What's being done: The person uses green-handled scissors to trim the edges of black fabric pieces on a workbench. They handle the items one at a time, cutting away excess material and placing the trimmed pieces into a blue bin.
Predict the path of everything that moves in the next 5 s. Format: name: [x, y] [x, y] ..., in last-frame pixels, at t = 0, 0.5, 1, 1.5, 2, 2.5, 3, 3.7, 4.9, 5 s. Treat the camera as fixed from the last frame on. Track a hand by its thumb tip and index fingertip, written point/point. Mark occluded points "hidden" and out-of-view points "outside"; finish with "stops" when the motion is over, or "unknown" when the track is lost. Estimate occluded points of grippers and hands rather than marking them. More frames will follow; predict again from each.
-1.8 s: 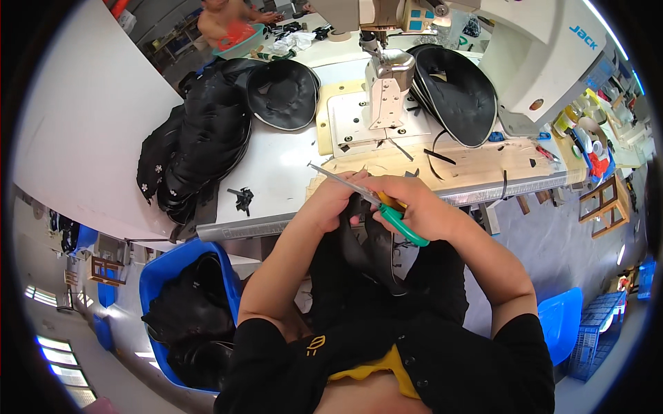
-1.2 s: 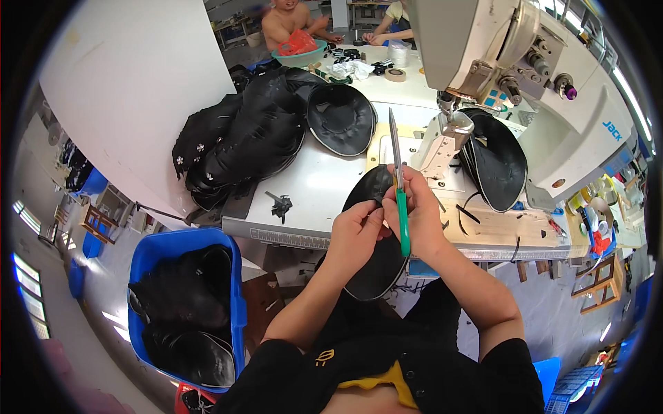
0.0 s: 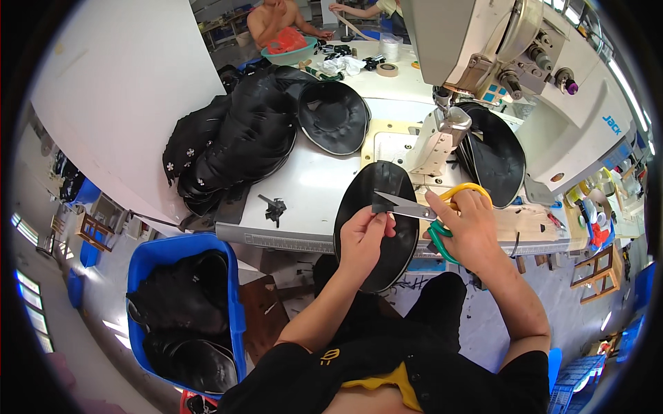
green and yellow handled scissors: [433, 214] [421, 208] [404, 203] [404, 205] [401, 209] [400, 215] [399, 222] [410, 239] [410, 260] [410, 261]
black shoe upper with pale edging: [376, 228] [372, 226] [366, 226] [368, 227] [366, 228] [362, 230] [381, 264] [375, 283] [357, 268] [357, 268]
left hand: [381, 212]/[391, 214] [376, 199]/[383, 194] [390, 222]/[392, 212] [339, 213]/[336, 206] [283, 201]/[277, 195] [332, 185]/[327, 165] [372, 256]/[380, 248] [367, 274]/[372, 262] [348, 253]/[348, 245] [349, 254]/[349, 246]
right hand: [436, 229]/[433, 195] [412, 221]/[424, 188] [404, 213]/[413, 186] [402, 215]/[412, 189] [402, 217]/[409, 190] [398, 223]/[405, 197] [400, 231]/[402, 206] [399, 254]/[410, 221] [409, 279]/[409, 243] [408, 279]/[409, 243]

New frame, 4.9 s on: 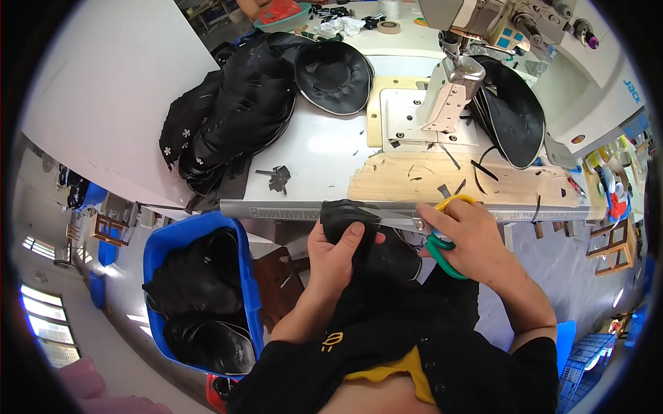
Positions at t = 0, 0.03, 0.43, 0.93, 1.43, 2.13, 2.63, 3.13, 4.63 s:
green and yellow handled scissors: [427, 228] [427, 229] [430, 232] [429, 236] [429, 231] [427, 242] [432, 241] [430, 239] [442, 251]
black shoe upper with pale edging: [369, 238] [369, 238] [375, 253] [373, 249] [382, 246] [381, 248] [380, 249] [383, 251] [392, 244]
left hand: [358, 221]/[358, 213] [359, 222]/[360, 214] [374, 237]/[378, 223] [383, 246]/[383, 236] [389, 244]/[391, 238] [359, 230]/[350, 216] [379, 247]/[372, 231] [366, 236]/[359, 222] [367, 228]/[360, 211]
right hand: [426, 248]/[425, 209] [425, 249]/[425, 209] [434, 246]/[426, 212] [437, 248]/[425, 214] [435, 246]/[428, 209] [424, 272]/[426, 224] [430, 270]/[427, 221] [428, 272]/[426, 221] [439, 280]/[442, 234]

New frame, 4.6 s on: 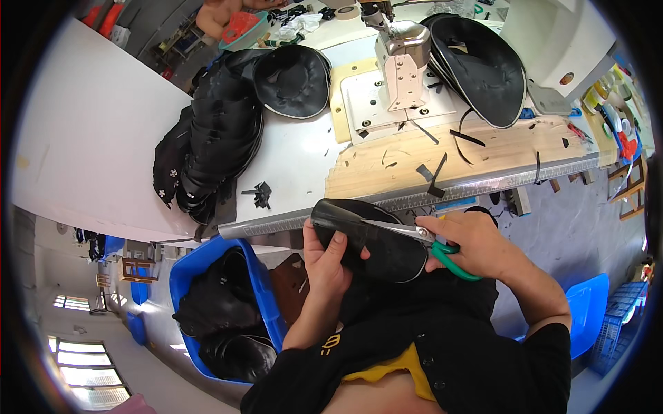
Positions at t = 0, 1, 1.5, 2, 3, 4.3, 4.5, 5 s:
green and yellow handled scissors: [428, 237] [552, 112] [532, 121] [543, 146] [586, 190] [532, 161] [511, 118] [545, 109]
black shoe upper with pale edging: [371, 240] [480, 86] [490, 85] [496, 96] [576, 149] [570, 143] stops
left hand: [342, 229]/[332, 213] [447, 26]/[439, 14] [468, 126]/[448, 94] [482, 117]/[462, 98] [551, 155]/[544, 131] [473, 146]/[462, 117] [477, 149]/[470, 126] [481, 158]/[484, 146]
right hand: [431, 269]/[424, 220] [540, 108]/[546, 94] [515, 115]/[531, 102] [524, 147]/[532, 118] [580, 179]/[592, 185] [512, 153]/[546, 134] [503, 128]/[522, 100] [532, 104]/[544, 91]

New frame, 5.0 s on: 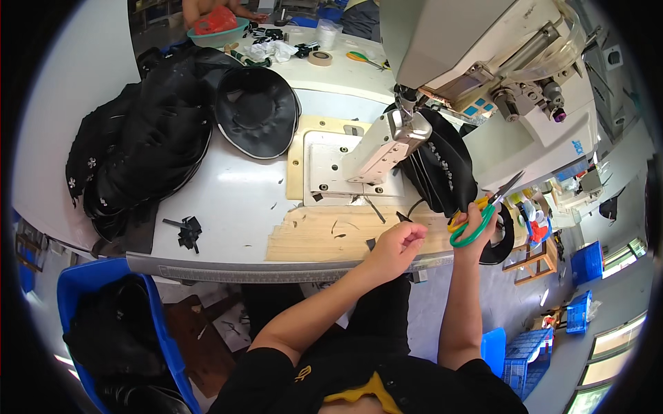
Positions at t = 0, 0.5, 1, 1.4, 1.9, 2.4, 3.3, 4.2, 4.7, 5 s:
green and yellow handled scissors: [483, 209] [428, 245] [425, 247] [424, 247] [395, 253] [373, 243] [342, 202] [359, 205] [379, 233] [370, 230]
black shoe upper with pale edging: [256, 112] [256, 112] [259, 115] [268, 134] [297, 217] [334, 256] [318, 248] [305, 248] stops
left hand: [420, 242]/[423, 232] [302, 157]/[294, 139] [256, 137]/[235, 111] [258, 161]/[233, 139] [259, 180]/[236, 138] [299, 188]/[306, 198] [309, 217]/[306, 212] [313, 234]/[319, 232] stops
right hand: [473, 205]/[485, 194] [425, 243]/[437, 224] [415, 246]/[432, 226] [411, 244]/[429, 226] [370, 262]/[389, 232] [350, 257]/[366, 223] [334, 214]/[336, 181] [344, 227]/[347, 181] [375, 250]/[376, 215] [375, 236]/[367, 211]

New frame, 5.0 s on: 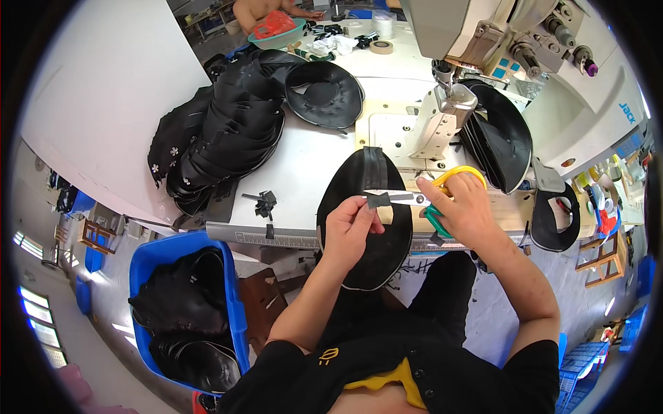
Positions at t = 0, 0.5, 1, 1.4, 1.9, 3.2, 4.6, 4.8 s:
green and yellow handled scissors: [427, 200] [418, 191] [418, 195] [443, 212] [406, 254] [426, 246] [439, 251] [451, 253]
black shoe upper with pale edging: [365, 218] [367, 223] [367, 223] [390, 282] [384, 294] [380, 270] [381, 275] [380, 280]
left hand: [371, 204]/[378, 206] [366, 179]/[365, 172] [287, 221]/[273, 203] [383, 311]/[379, 289] [339, 241]/[399, 251] [362, 245]/[364, 236] [380, 264]/[371, 254] [361, 256]/[356, 245]
right hand: [433, 207]/[422, 180] [424, 202]/[415, 176] [419, 203]/[415, 178] [431, 226]/[443, 195] [391, 273]/[393, 231] [426, 260]/[421, 227] [438, 273]/[440, 233] [439, 283]/[445, 234]

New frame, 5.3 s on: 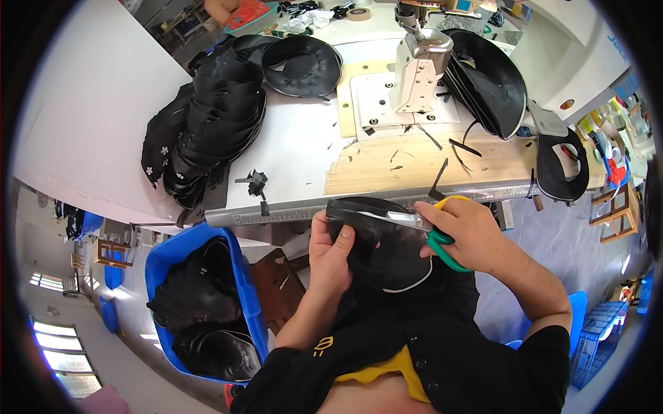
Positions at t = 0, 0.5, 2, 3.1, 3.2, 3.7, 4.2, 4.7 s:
green and yellow handled scissors: [427, 225] [428, 229] [427, 212] [424, 148] [422, 149] [419, 149] [421, 149] [409, 185]
black shoe upper with pale edging: [380, 243] [375, 240] [373, 235] [374, 182] [373, 183] [372, 182] [376, 195] [378, 197]
left hand: [349, 223]/[342, 212] [369, 240]/[363, 228] [353, 218]/[345, 203] [350, 146]/[344, 140] [350, 147]/[344, 142] [349, 148]/[346, 145] [323, 161]/[325, 159] [335, 173]/[331, 171]
right hand: [425, 255]/[420, 207] [430, 261]/[419, 209] [420, 244]/[418, 197] [414, 158]/[424, 126] [415, 159]/[422, 126] [410, 159]/[419, 126] [410, 168]/[416, 130] [408, 210]/[405, 169]

